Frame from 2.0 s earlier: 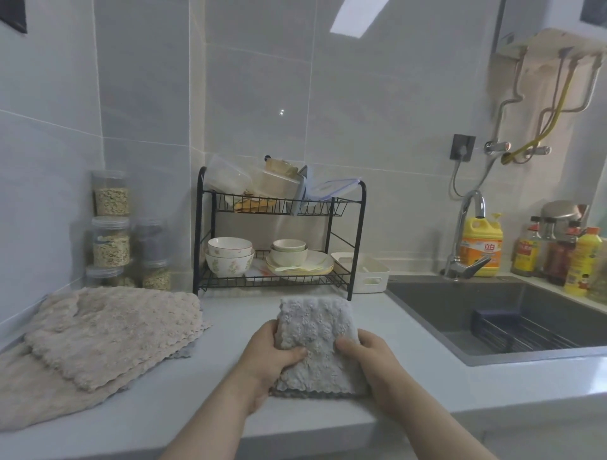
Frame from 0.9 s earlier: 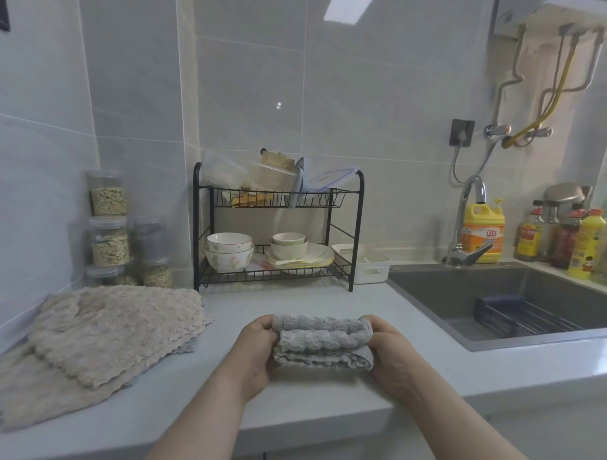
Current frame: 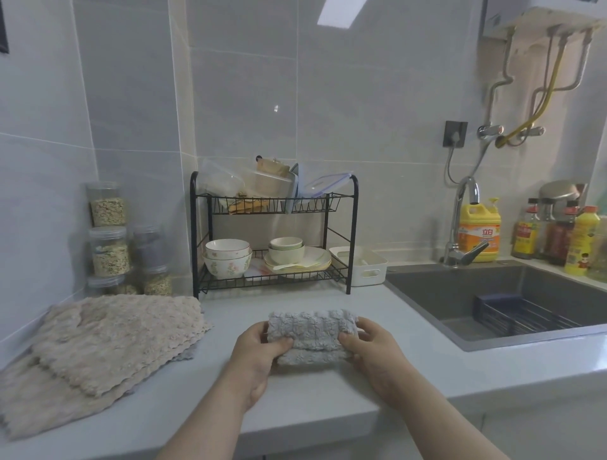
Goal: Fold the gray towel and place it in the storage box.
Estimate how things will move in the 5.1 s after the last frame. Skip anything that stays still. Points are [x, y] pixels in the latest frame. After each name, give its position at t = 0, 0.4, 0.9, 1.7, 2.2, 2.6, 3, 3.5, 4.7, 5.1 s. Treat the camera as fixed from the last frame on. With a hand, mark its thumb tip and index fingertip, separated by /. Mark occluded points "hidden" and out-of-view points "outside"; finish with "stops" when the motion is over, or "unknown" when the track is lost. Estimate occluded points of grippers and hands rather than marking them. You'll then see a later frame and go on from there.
gray towel: [312, 337] [312, 336] [311, 332] [346, 195] outside outside outside outside outside outside
left hand: [293, 345]/[289, 330] [292, 343]/[287, 329] [294, 343]/[294, 327] [331, 225]/[323, 221] outside outside outside outside outside unknown
right hand: [334, 338]/[340, 324] [336, 340]/[338, 331] [335, 342]/[341, 345] [375, 206]/[373, 206] outside outside outside outside outside unknown

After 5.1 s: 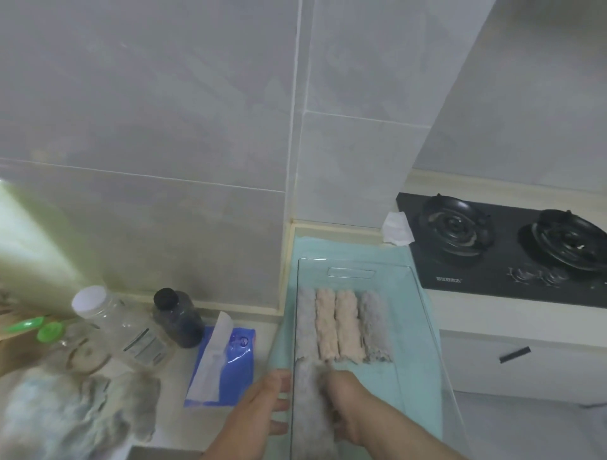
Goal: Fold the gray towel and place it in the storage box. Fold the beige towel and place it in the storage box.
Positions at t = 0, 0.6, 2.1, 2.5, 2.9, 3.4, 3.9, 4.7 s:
gray towel: [307, 414] [310, 414] [382, 450] hidden hidden hidden hidden hidden

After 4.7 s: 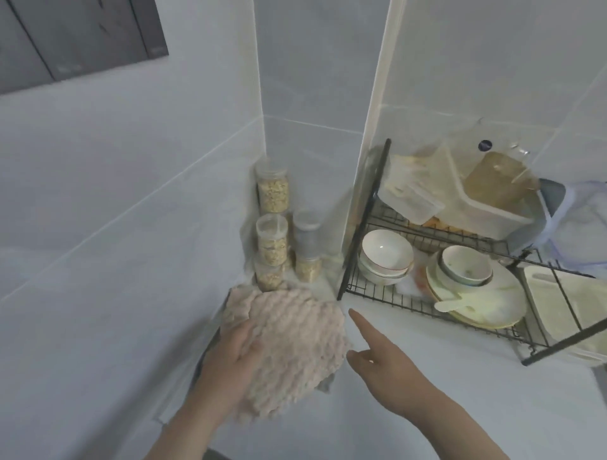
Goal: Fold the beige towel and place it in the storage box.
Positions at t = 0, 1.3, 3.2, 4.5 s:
beige towel: [289, 346] outside outside [436, 444]
left hand: [259, 335]/[252, 315] [338, 452]/[338, 459] outside/[417, 415] [377, 351]/[389, 359]
right hand: [347, 347]/[345, 302] outside/[399, 448] outside [542, 444]/[527, 426]

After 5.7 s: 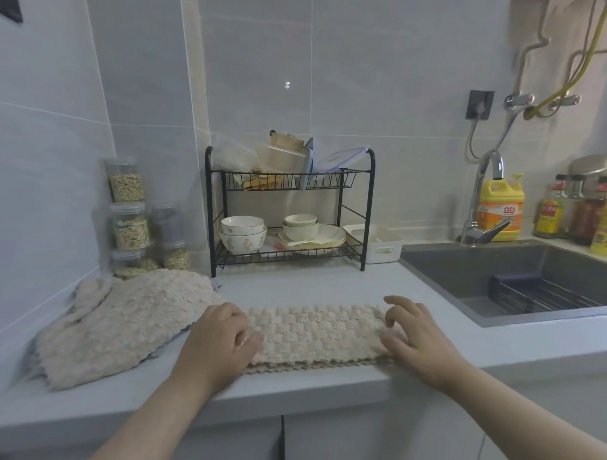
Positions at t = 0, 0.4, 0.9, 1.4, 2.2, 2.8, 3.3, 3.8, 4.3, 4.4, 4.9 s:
beige towel: [318, 337] [316, 335] [323, 333] [335, 334] [313, 329] [303, 332] [304, 329] [297, 331] [328, 315] [325, 317] [315, 311]
left hand: [258, 329]/[242, 344] [277, 352]/[270, 311] [339, 343]/[322, 304] [299, 321]/[294, 300] [264, 328]/[272, 309] [255, 316]/[263, 314] [297, 317]/[286, 318] [275, 324]/[260, 297] [301, 314]/[296, 316] [297, 320]/[295, 316] [284, 319]/[288, 304]
right hand: [387, 335]/[384, 332] [365, 341]/[365, 310] [378, 327]/[387, 316] [404, 320]/[389, 298] [322, 291]/[315, 272] [333, 295]/[327, 291] [336, 303]/[335, 318] [323, 316]/[338, 330] [352, 308]/[351, 294] [349, 309]/[347, 294] [338, 310]/[338, 300]

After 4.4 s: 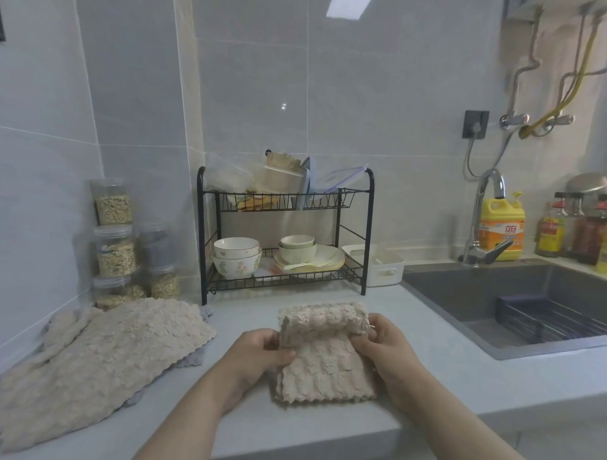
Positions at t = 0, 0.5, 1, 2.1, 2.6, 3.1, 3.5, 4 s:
beige towel: [325, 352] [314, 345] [313, 346] [311, 364] [309, 351] [313, 356] [312, 351] [313, 330]
left hand: [294, 357]/[291, 351] [280, 355]/[284, 338] [286, 348]/[297, 328] [271, 342]/[277, 350] [284, 371]/[283, 348] [297, 378]/[291, 343] [290, 373]/[287, 340] [298, 347]/[292, 330]
right hand: [352, 343]/[349, 326] [340, 345]/[339, 332] [343, 351]/[333, 329] [345, 347]/[343, 348] [338, 364]/[339, 348] [339, 367]/[338, 344] [337, 358]/[337, 341] [341, 337]/[335, 328]

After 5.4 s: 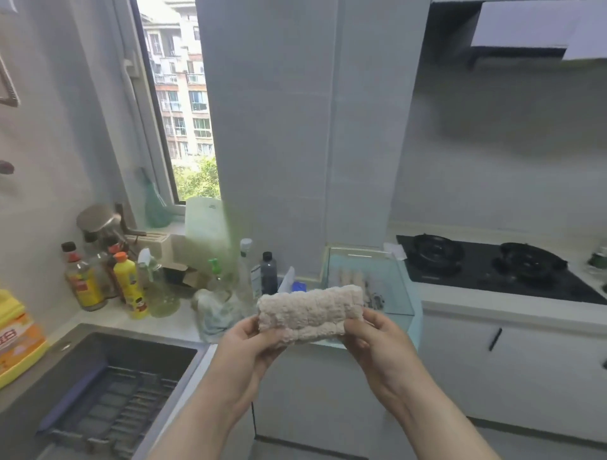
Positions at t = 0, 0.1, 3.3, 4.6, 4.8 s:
beige towel: [311, 313] [320, 291] [345, 312] [363, 299] [363, 299]
left hand: [285, 340]/[289, 318] [299, 314]/[302, 298] [331, 282]/[328, 291] [309, 239]/[304, 241] [312, 289]/[290, 292]
right hand: [341, 328]/[338, 311] [349, 307]/[348, 295] [350, 328]/[352, 304] [355, 228]/[347, 225] [340, 245]/[332, 244]

